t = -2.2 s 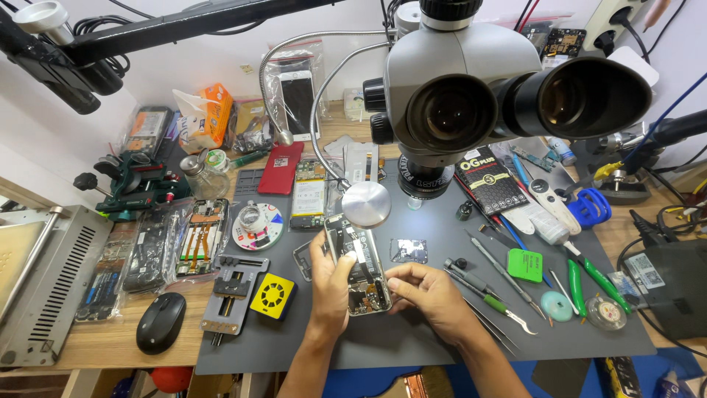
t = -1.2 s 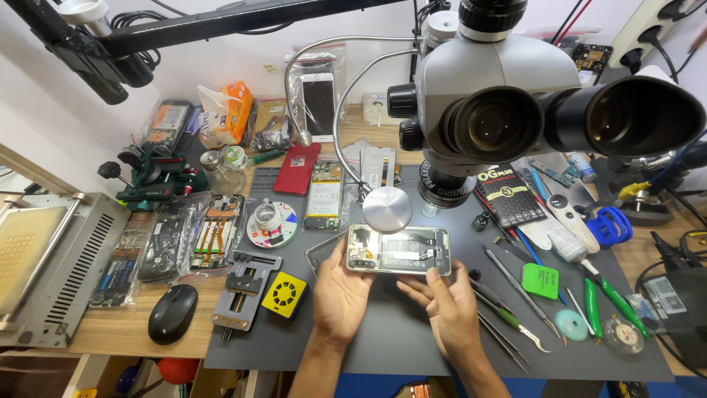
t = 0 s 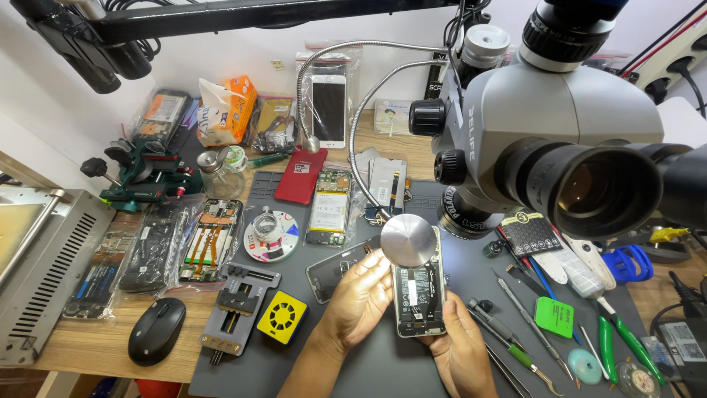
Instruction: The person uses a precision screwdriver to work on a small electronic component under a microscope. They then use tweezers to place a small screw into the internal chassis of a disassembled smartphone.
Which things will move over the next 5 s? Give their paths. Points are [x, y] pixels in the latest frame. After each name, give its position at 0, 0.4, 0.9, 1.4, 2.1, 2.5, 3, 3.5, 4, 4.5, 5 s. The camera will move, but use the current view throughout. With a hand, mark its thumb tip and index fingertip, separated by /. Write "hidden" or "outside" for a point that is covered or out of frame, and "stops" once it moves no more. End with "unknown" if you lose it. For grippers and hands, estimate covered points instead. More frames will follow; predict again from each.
left hand: [388, 262]/[399, 247] [389, 260]/[401, 249] [387, 264]/[397, 262] [392, 267]/[396, 250] [389, 275]/[387, 274] [387, 273]/[386, 277] [388, 264]/[393, 263] [385, 267]/[388, 270] [386, 270]/[386, 271] [390, 276]/[395, 251] [392, 278]/[385, 244]
right hand: [449, 301]/[422, 287] [448, 302]/[423, 285] [449, 302]/[425, 288] [451, 301]/[426, 288] [450, 305]/[434, 286] [450, 304]/[431, 288] [452, 305]/[435, 286] [452, 307]/[438, 291] [451, 306]/[434, 290] [454, 304]/[445, 280] [450, 305]/[442, 280]

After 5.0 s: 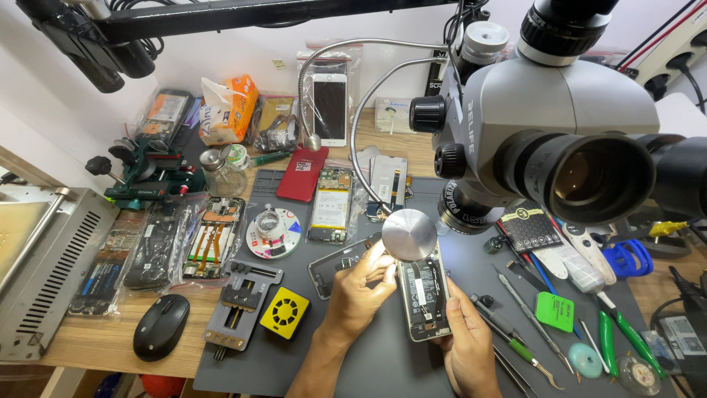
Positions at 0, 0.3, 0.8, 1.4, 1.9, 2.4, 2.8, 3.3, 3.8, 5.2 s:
opened smartphone chassis with black battery: [423, 287] [422, 286] [423, 283] [422, 285] [419, 285] [418, 289] [421, 289] [418, 288] [420, 290] [444, 282]
left hand: [393, 274]/[386, 240] [391, 265]/[391, 242] [391, 264]/[396, 265] [388, 269]/[388, 254] [388, 269]/[385, 243] [390, 272]/[394, 246] [391, 270]/[388, 245] [389, 272]/[391, 246] [389, 274]/[391, 248] [389, 260]/[392, 253]
right hand: [451, 300]/[442, 276] [452, 300]/[445, 277] [456, 304]/[451, 279] [454, 305]/[449, 280] [451, 306]/[447, 281] [449, 306]/[445, 282] [454, 305]/[448, 281] [450, 309]/[446, 283] [451, 306]/[446, 281] [475, 309]/[473, 284]

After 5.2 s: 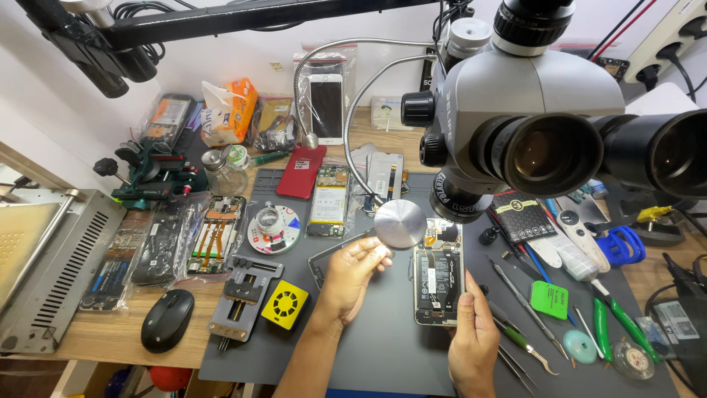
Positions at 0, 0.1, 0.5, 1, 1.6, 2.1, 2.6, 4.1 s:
opened smartphone chassis with black battery: [437, 272] [435, 273] [426, 276] [425, 276] stops
right hand: [467, 297]/[466, 273] [465, 297]/[464, 273] [458, 296]/[452, 274] stops

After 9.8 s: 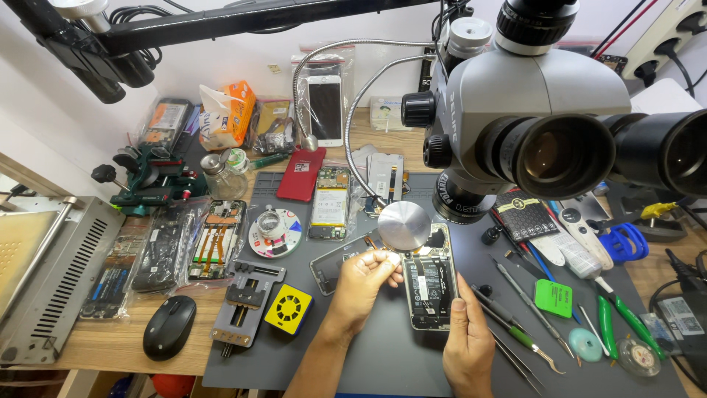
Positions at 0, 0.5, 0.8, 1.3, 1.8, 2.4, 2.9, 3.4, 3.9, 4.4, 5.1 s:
left hand: [394, 261]/[401, 264] [386, 260]/[386, 261] [391, 259]/[389, 251] [391, 258]/[389, 249] [390, 256]/[384, 247] [388, 278]/[390, 273] [387, 264]/[389, 264] [391, 252]/[393, 254] [398, 256]/[400, 254] stops

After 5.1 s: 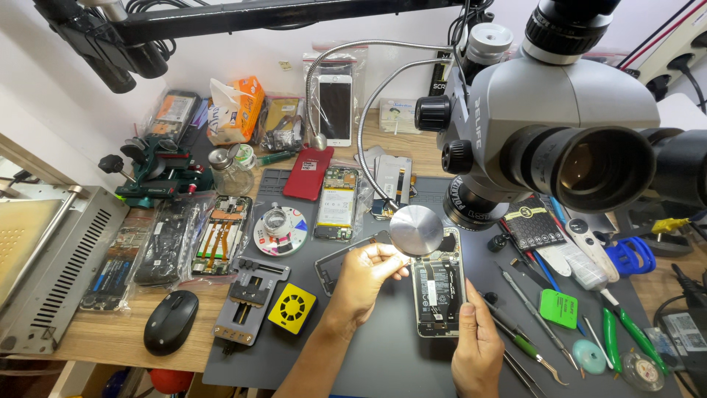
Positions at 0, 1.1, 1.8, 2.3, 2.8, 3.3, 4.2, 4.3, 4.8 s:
left hand: [405, 258]/[407, 260] [401, 260]/[405, 258] [394, 250]/[396, 247] [400, 256]/[401, 242] [399, 256]/[400, 248] [401, 261]/[403, 256] stops

